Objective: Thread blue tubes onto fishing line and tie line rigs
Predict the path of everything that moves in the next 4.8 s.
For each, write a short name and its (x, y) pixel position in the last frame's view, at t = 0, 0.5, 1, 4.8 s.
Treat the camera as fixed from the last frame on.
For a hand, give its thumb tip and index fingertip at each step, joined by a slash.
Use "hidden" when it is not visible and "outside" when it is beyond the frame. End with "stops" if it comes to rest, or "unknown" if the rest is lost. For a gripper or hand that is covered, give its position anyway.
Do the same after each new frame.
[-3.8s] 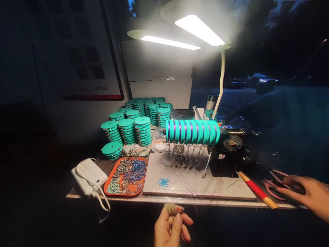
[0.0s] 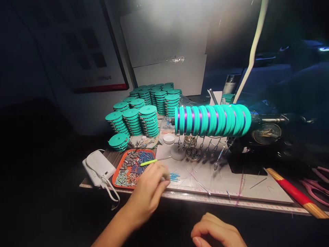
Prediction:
small blue tube: (169, 179) (175, 208) (183, 245) hidden

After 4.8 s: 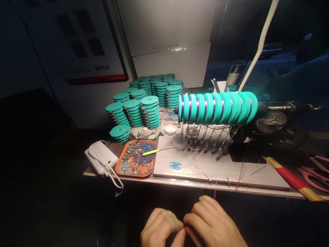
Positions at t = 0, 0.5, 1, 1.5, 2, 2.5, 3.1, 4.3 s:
right hand: (191, 217)/(189, 226) (194, 213)/(192, 224) (195, 213)/(192, 224) (193, 217)/(191, 228) (192, 218)/(193, 231) (191, 224)/(194, 233) (196, 221)/(196, 231) (196, 217)/(193, 230)

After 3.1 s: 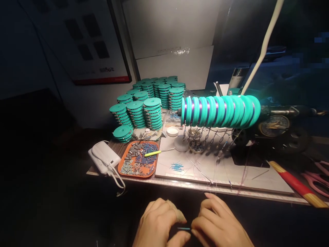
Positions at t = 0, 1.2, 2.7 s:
left hand: (184, 238)/(186, 230) (184, 230)/(186, 234) (177, 227)/(183, 233)

